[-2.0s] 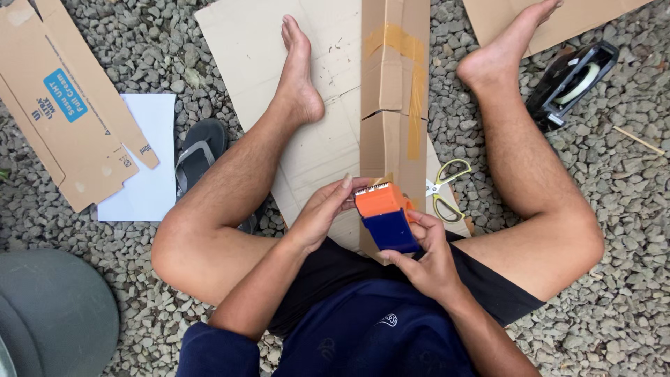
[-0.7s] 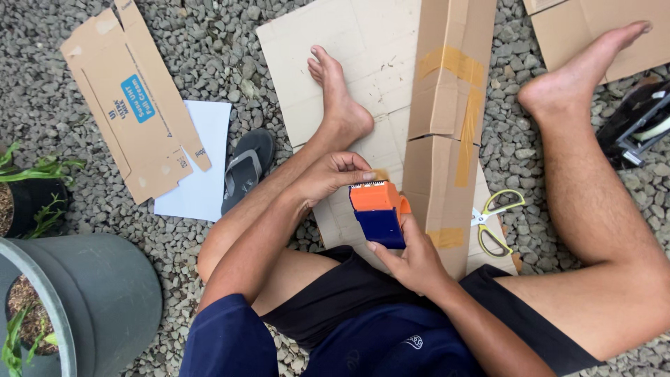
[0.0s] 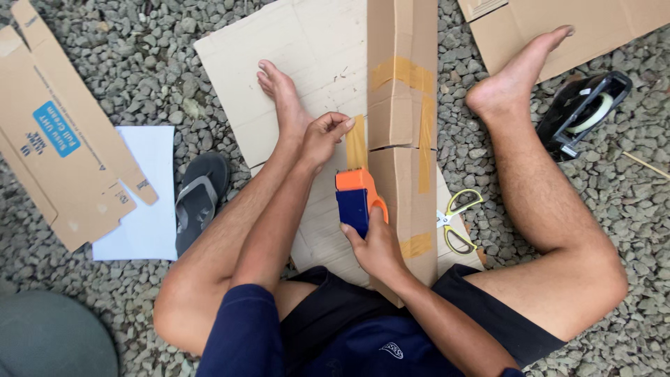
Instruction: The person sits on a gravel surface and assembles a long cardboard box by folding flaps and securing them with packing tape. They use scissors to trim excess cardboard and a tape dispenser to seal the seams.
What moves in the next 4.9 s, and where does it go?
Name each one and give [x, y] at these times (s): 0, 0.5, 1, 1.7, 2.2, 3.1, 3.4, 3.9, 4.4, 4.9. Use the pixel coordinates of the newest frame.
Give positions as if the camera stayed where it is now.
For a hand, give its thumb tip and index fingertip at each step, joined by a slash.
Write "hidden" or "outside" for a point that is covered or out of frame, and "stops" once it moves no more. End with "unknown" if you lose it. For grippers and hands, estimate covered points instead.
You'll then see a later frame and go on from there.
orange and blue tape dispenser: [358, 199] [358, 175] [358, 174] [369, 186] [362, 246] [366, 251] [367, 255] [377, 254] stops
long taped cardboard box: [403, 136] [403, 136] [403, 136] [402, 157] [402, 164] [404, 166] [404, 166] [403, 158] [405, 157] [404, 147]
left hand: [355, 119]/[354, 120] [378, 101]/[377, 101] [379, 109]/[362, 106] [398, 121]/[384, 116] [398, 119]/[391, 119] [410, 181]/[382, 147] [406, 186]/[381, 149] [409, 186]/[381, 149] [409, 188]/[382, 149] [407, 181]/[382, 142]
right hand: [344, 226]/[363, 213] [340, 194]/[361, 193] [340, 194]/[358, 193] [341, 204]/[361, 199] [342, 270]/[364, 270] [342, 276]/[366, 271] [343, 270]/[369, 264] [379, 240]/[378, 261] [371, 250]/[388, 262] [375, 242]/[371, 249]

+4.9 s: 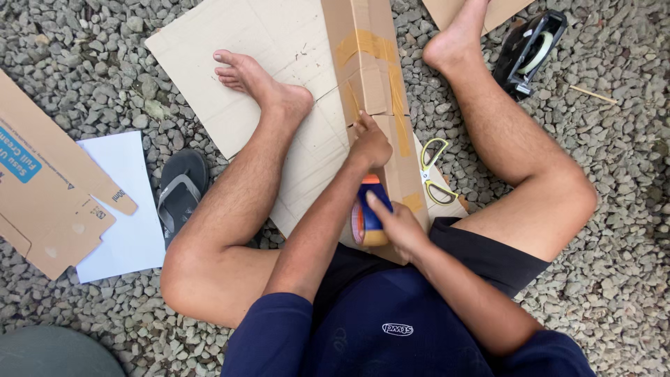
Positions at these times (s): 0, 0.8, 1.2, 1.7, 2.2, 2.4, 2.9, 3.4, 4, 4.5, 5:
orange and blue tape dispenser: [372, 212] [375, 215] [417, 254] [456, 234] [483, 220] [488, 194] [341, 151] [327, 107] [413, 147] [510, 160] [599, 172]
long taped cardboard box: [377, 110] [379, 112] [379, 117] [379, 117] [378, 107] [378, 106] [377, 105] [380, 100] [378, 110] [386, 142] [385, 150]
left hand: [386, 142]/[355, 110] [378, 119]/[372, 121] [382, 114]/[371, 120] [381, 114]/[369, 123] [387, 161]/[366, 139] [395, 189]/[374, 164] [402, 220]/[386, 198] [401, 218]/[384, 192] [392, 222]/[379, 199] [369, 88]/[341, 70] [359, 99]/[336, 75]
right hand: [366, 199]/[363, 210] [359, 247]/[375, 205] [407, 286]/[426, 237] [429, 210]/[442, 219] [484, 212]/[477, 198] [499, 189]/[486, 174] [352, 180]/[347, 139] [338, 140]/[337, 98] [415, 187]/[426, 133] unknown

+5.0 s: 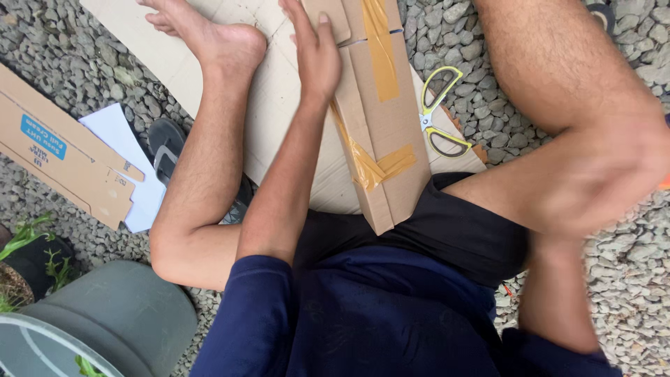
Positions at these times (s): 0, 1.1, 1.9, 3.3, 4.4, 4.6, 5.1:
long taped cardboard box: [368, 89] [354, 54] [351, 44] [344, 26] [291, 40] [296, 39] [314, 23]
left hand: [323, 18]/outside [333, 72]/[300, 44] [350, 74]/[313, 43] [330, 26]/[300, 14] [245, 46]/[157, 20] [245, 48]/[205, 19] [251, 16]/[297, 5]
right hand: [544, 152]/[624, 121] [383, 67]/[398, 23] [362, 53]/[373, 8] outside [331, 17]/[333, 24] [340, 16]/[343, 20] outside

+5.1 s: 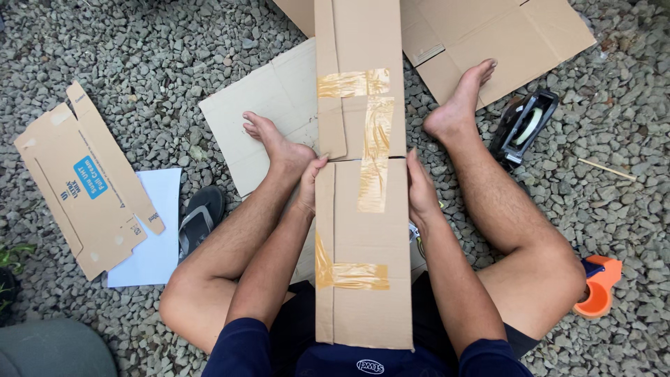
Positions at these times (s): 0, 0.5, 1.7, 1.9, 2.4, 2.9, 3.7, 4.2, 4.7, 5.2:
long taped cardboard box: [362, 159] [352, 160] [246, 250] [256, 246] [264, 204] [286, 193] [270, 168] [286, 167] [296, 150] [296, 150]
colorful printed cardboard sheet: [297, 13] outside [307, 65] [332, 65] [440, 88] [483, 100] [494, 126] [501, 138] stops
left hand: [327, 146]/[350, 149] [323, 142]/[246, 122] [183, 359]/[183, 314] [184, 349]/[187, 305] [166, 283]/[185, 225] [192, 248]/[216, 199] [214, 179]/[230, 143] [225, 172]/[226, 131] [381, 243]/[381, 234] [399, 241]/[399, 245]
right hand: [411, 151]/[387, 149] [390, 170]/[369, 159] [375, 88]/[378, 79] [416, 82]/[423, 66] [521, 166]/[528, 152] outside [665, 174]/outside [626, 276]/[625, 251] [402, 246]/[421, 238] [405, 257]/[409, 245]

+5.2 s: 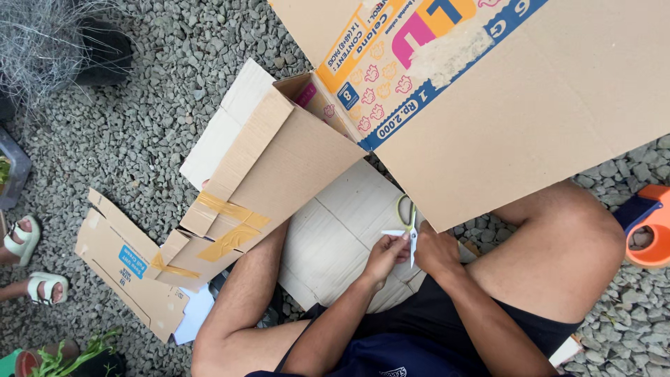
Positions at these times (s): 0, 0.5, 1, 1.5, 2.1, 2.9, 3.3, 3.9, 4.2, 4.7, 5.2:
long taped cardboard box: [256, 188] [256, 188] [256, 188] [256, 188] [256, 188] [283, 183] [290, 184] [286, 191] [282, 202] [277, 202] [282, 198]
yellow-green scissors: [409, 230] [363, 248] [359, 266] [371, 280] [373, 263] [409, 197] [378, 182] [370, 185] [371, 184] [367, 195] [371, 195]
left hand: [408, 233]/[411, 235] [354, 247]/[367, 248] [341, 259]/[350, 231] [363, 258]/[381, 257] [365, 248]/[385, 247] [299, 127]/[296, 89] [274, 134]/[263, 111] [257, 153]/[240, 137] [243, 166]/[229, 152] [246, 185]/[227, 166] [248, 173]/[240, 154]
right hand: [423, 244]/[426, 229] [396, 281]/[396, 254] [386, 305]/[373, 268] [385, 293]/[388, 284] [396, 294]/[389, 261] [403, 212]/[435, 234] [363, 208]/[405, 217] [362, 215]/[400, 212] [372, 210]/[388, 220] [363, 242]/[390, 217] [368, 225]/[396, 216]

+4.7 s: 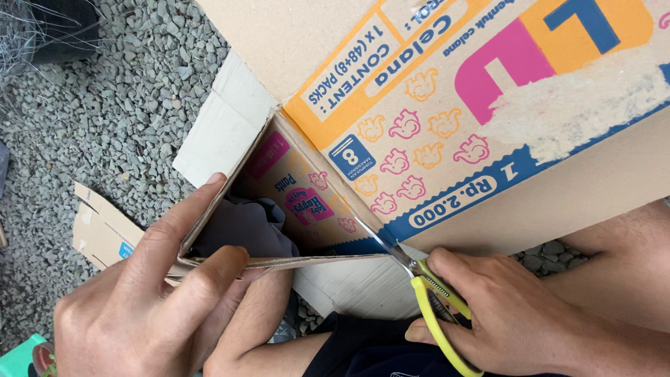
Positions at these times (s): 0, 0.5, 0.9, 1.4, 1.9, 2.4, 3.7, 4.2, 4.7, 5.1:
long taped cardboard box: [288, 230] [293, 231] [289, 226] [287, 225] [291, 221] [288, 215] [289, 212] [289, 214] [305, 231] [297, 219]
yellow-green scissors: [418, 276] [423, 272] [408, 258] [401, 243] [405, 241] [382, 218] [367, 196] [358, 180] [363, 152] [463, 311]
left hand: [252, 283]/[222, 258] [254, 277]/[240, 251] [255, 276]/[242, 257] [245, 276]/[245, 254] [243, 278]/[241, 258] [253, 270]/[246, 249] [263, 273]/[253, 261] [260, 270]/[256, 260] [264, 256]/[253, 247] [308, 174]/[296, 138]
right hand: [410, 333]/[444, 294] [414, 304]/[451, 291] [404, 289]/[438, 281] [392, 270]/[434, 264] [392, 276]/[444, 281] [359, 250]/[413, 253] [346, 222]/[398, 234] [336, 206]/[383, 222] [337, 166]/[377, 189] [455, 338]/[471, 319]

